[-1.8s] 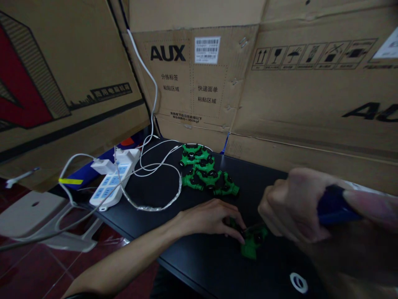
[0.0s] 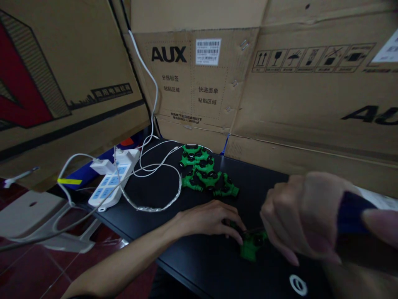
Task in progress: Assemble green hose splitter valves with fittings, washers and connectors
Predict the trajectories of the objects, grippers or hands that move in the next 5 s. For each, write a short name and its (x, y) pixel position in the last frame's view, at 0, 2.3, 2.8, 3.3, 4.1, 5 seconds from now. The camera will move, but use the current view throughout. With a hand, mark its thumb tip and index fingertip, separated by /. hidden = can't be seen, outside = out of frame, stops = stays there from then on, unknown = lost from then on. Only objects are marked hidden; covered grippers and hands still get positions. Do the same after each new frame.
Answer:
blue-handled screwdriver: (345, 214) (286, 192) (363, 243) (310, 219) (348, 218) (280, 198)
left hand: (244, 246)/(248, 239) (245, 245)/(253, 238) (239, 239)/(252, 240) (244, 240)/(251, 234) (245, 245)/(252, 237) (243, 242)/(252, 238)

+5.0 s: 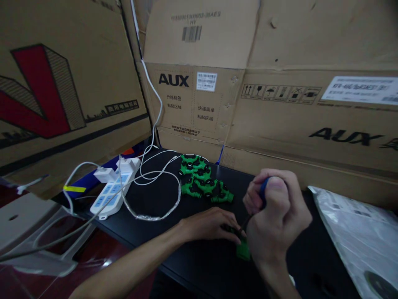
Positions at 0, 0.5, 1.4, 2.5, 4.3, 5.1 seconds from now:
blue-handled screwdriver: (264, 193) (269, 198) (273, 188) hidden (268, 183) (369, 297)
left hand: (240, 243)/(248, 239) (241, 251)/(250, 239) (242, 249)/(249, 241) (231, 233)/(245, 240) (241, 242)/(246, 238) (244, 231)/(249, 221)
right hand: (271, 176)/(256, 185) (281, 193)/(274, 220) (283, 166)/(264, 178) unknown

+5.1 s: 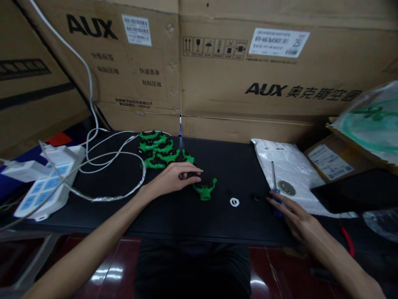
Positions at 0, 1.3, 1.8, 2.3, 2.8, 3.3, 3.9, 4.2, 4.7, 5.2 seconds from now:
blue-handled screwdriver: (276, 194) (266, 187) stops
green Y-shaped hose splitter: (205, 190) (213, 175) (214, 170) (212, 167) (213, 166) (212, 166) (214, 166) (216, 165) (239, 170) (232, 169)
left hand: (200, 181)/(204, 174) (219, 174)/(220, 171) (218, 170)/(224, 172) (215, 167)/(214, 167) (214, 168)/(213, 171) (212, 168)/(211, 172) (215, 168)/(215, 166) (213, 164)/(213, 160) (222, 183)/(221, 177) (225, 194)/(223, 191)
right hand: (287, 215)/(268, 200) (217, 165)/(217, 167) (213, 167)/(216, 166) (212, 165)/(207, 163) (213, 166)/(206, 164) (213, 168)/(206, 168) (213, 165)/(206, 166) (226, 154)/(233, 147) (237, 151)/(236, 152) (228, 161)/(228, 155)

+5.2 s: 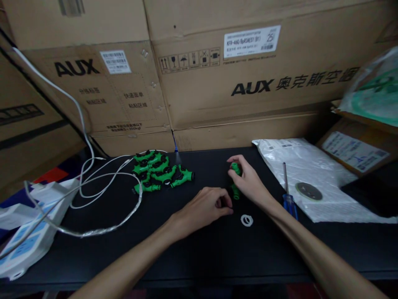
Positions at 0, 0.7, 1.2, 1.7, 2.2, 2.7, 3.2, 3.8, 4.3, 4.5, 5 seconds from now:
green Y-shaped hose splitter: (236, 178) (216, 191) (217, 199) (216, 199) (218, 200) (222, 199) stops
left hand: (233, 212)/(230, 208) (211, 177)/(210, 179) (212, 178)/(211, 179) (214, 179)/(214, 181) (212, 178)/(214, 176) (212, 179)/(213, 178) (215, 181)/(215, 172) (213, 182)/(222, 172) (212, 183)/(220, 175) (213, 183)/(219, 175) (212, 180)/(220, 173)
right hand: (229, 170)/(228, 163) (209, 182)/(209, 186) (211, 179)/(206, 190) (214, 180)/(200, 186) (208, 188)/(206, 190) (210, 181)/(210, 193) (212, 181)/(209, 193) (215, 178)/(205, 182) (214, 179)/(208, 191) (214, 179)/(211, 192) (212, 178)/(213, 195)

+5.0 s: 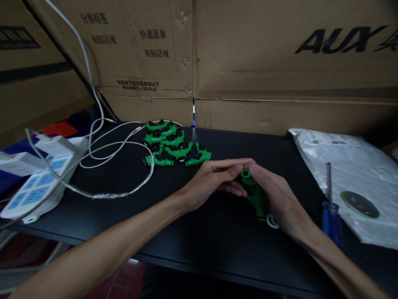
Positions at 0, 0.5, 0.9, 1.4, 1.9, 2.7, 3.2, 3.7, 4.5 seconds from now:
green Y-shaped hose splitter: (256, 194) (251, 170) (250, 173) (235, 160) (231, 161) (218, 168) (214, 169) stops
white ring washer: (271, 220) (271, 220) (271, 220) (271, 220) (269, 212) (230, 167) (227, 169) (221, 172) (221, 168)
left hand: (246, 168)/(255, 161) (236, 152)/(232, 155) (248, 195)/(260, 163) (245, 167)/(243, 147) (241, 168)/(238, 156) (230, 180)/(231, 164) (226, 172)/(230, 166) (219, 174)/(225, 169) (219, 170)/(224, 169)
right hand: (247, 164)/(242, 186) (280, 151)/(240, 154) (263, 149)/(241, 163) (275, 199)/(267, 191) (267, 214)/(260, 207) (231, 170)/(225, 160) (228, 171)/(226, 161) (223, 175)/(227, 170) (223, 171)/(221, 171)

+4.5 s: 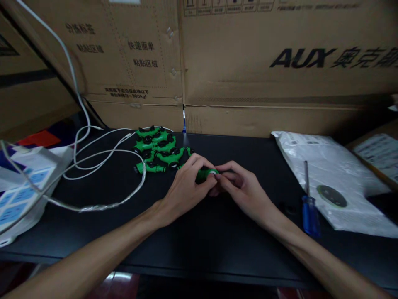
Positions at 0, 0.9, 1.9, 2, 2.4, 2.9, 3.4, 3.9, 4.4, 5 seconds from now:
black threaded connector: (282, 207) (239, 170) (218, 172) stops
left hand: (211, 174)/(215, 173) (215, 182)/(218, 168) stops
right hand: (214, 175)/(212, 175) (242, 177)/(236, 168) (226, 180)/(219, 169) (225, 181)/(218, 169) (225, 181)/(220, 168) (229, 177)/(221, 172) (225, 181)/(222, 170) (225, 183)/(221, 175) (224, 183)/(221, 171) (225, 182)/(222, 169)

